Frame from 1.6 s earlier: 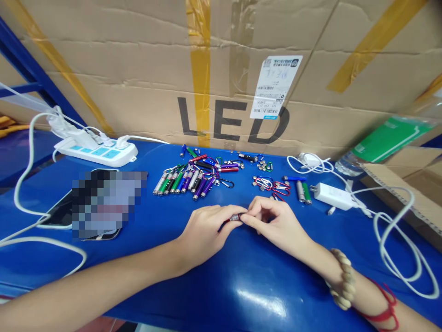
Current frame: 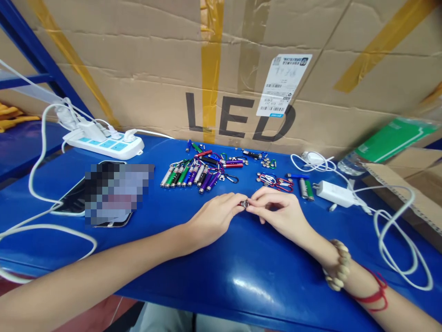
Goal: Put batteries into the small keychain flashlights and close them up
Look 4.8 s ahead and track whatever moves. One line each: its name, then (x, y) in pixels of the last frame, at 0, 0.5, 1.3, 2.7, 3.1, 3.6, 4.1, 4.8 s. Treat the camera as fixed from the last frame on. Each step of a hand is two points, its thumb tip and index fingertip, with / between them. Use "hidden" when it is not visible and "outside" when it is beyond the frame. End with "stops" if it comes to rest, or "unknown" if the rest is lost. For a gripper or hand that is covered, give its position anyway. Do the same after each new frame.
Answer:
red keychain flashlight: (240, 204) (243, 209) (244, 214) (253, 245) (250, 236) (247, 231) (243, 228) (240, 219)
small flashlight end cap: (246, 204) (249, 208) (249, 212) hidden hidden hidden hidden hidden
left hand: (242, 206)/(250, 206) (239, 211)/(251, 214) (243, 215)/(253, 215) (260, 245)/(259, 238) (255, 237)/(255, 231) (251, 229)/(252, 226) (249, 226)/(250, 222) (251, 223)/(248, 213)
right hand: (247, 211)/(251, 213) (249, 213)/(255, 219) (248, 212)/(266, 222) (250, 187)/(255, 190) (249, 190)/(246, 181) (234, 208)/(226, 191) (223, 202)/(216, 184) (244, 208)/(236, 203)

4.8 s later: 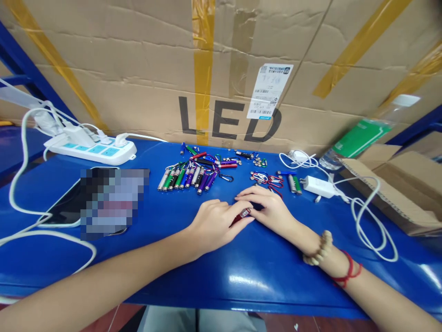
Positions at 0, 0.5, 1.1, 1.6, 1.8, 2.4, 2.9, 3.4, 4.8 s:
red keychain flashlight: (240, 216) (234, 209) (237, 214) (237, 215) (235, 213) (236, 214) (237, 215) (237, 215) (244, 204)
left hand: (251, 218)/(247, 210) (243, 207)/(240, 204) (246, 213)/(243, 211) (246, 212)/(244, 211) (244, 211)/(242, 210) (244, 212)/(243, 210) (245, 213)/(243, 211) (247, 214)/(244, 211) (242, 205)/(249, 202)
right hand: (243, 206)/(235, 202) (246, 208)/(243, 204) (249, 210)/(247, 206) (252, 206)/(245, 201) (254, 203)/(245, 202) (258, 197)/(248, 191) (258, 195)/(249, 188) (253, 202)/(254, 200) (256, 210)/(254, 209)

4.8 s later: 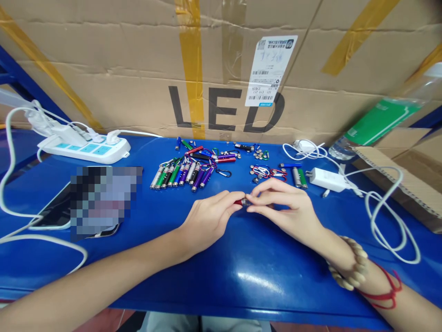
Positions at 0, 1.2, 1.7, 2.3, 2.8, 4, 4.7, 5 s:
red keychain flashlight: (239, 202) (240, 217) (240, 212) (236, 207) (238, 206) (238, 205) (240, 212) (240, 211)
small flashlight end cap: (245, 203) (248, 217) (245, 211) (243, 206) (244, 204) (244, 204) (246, 213) (245, 211)
left hand: (237, 203)/(245, 199) (241, 219)/(242, 223) (239, 212)/(239, 215) (240, 209)/(249, 202) (239, 207)/(247, 204) (236, 204)/(243, 211) (241, 213)/(249, 213) (240, 210)/(247, 209)
right hand: (251, 209)/(249, 208) (249, 216)/(256, 225) (245, 212)/(258, 220) (243, 206)/(256, 216) (247, 208)/(248, 209) (245, 207)/(249, 212) (244, 213)/(261, 221) (244, 210)/(259, 220)

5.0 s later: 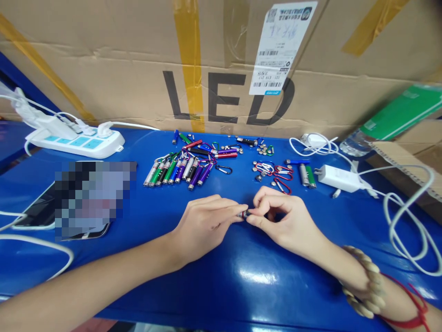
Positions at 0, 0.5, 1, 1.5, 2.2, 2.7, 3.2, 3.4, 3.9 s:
red keychain flashlight: (240, 214) (239, 215) (234, 213) (236, 208) (237, 205) (237, 204) (236, 206) (238, 204) (241, 213)
small flashlight end cap: (246, 214) (244, 214) (245, 209) (247, 208) (244, 206) (243, 205) (244, 207) (244, 204) (247, 213)
left hand: (240, 213)/(248, 212) (240, 212)/(243, 214) (243, 213)/(249, 210) (240, 209)/(249, 206) (236, 206)/(247, 203) (234, 205)/(246, 204) (237, 208)/(246, 208) (236, 209)/(249, 204) (238, 216)/(240, 221)
right hand: (245, 213)/(261, 225) (243, 215)/(258, 225) (245, 212)/(255, 218) (244, 213)/(253, 208) (247, 211)/(247, 211) (246, 211)/(245, 212) (246, 211)/(246, 214) (247, 208)/(247, 212) (244, 216)/(255, 224)

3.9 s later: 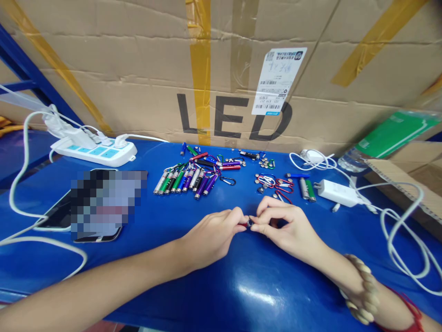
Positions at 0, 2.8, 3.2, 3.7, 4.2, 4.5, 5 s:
red keychain flashlight: (245, 223) (223, 270) (236, 239) (240, 211) (237, 219) (232, 215) (234, 223)
small flashlight end cap: (251, 222) (234, 265) (247, 239) (249, 212) (245, 221) (239, 217) (243, 227)
left hand: (242, 226)/(244, 231) (224, 271)/(236, 256) (239, 242)/(256, 240) (243, 215)/(254, 219) (238, 224)/(248, 230) (233, 219)/(240, 225) (234, 226)/(237, 230)

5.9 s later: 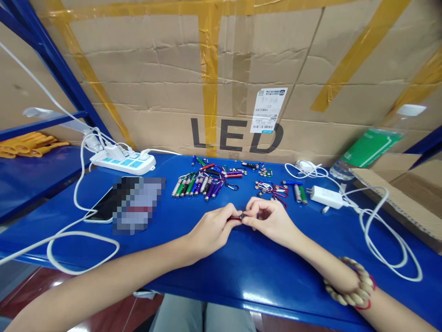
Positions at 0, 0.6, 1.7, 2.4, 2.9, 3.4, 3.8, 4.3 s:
red keychain flashlight: (238, 217) (235, 217) (235, 215) (235, 212) (235, 206) stops
small flashlight end cap: (242, 217) (241, 217) (241, 215) (241, 212) (241, 206) stops
left hand: (238, 219)/(236, 224) (238, 219)/(238, 221) (239, 217)/(243, 216) (238, 215)/(243, 211) (235, 208)/(241, 206) stops
right hand: (240, 218)/(255, 223) (240, 221)/(254, 222) (239, 217)/(252, 221) (239, 216)/(251, 221) (241, 211)/(240, 203) (241, 211)/(238, 210) stops

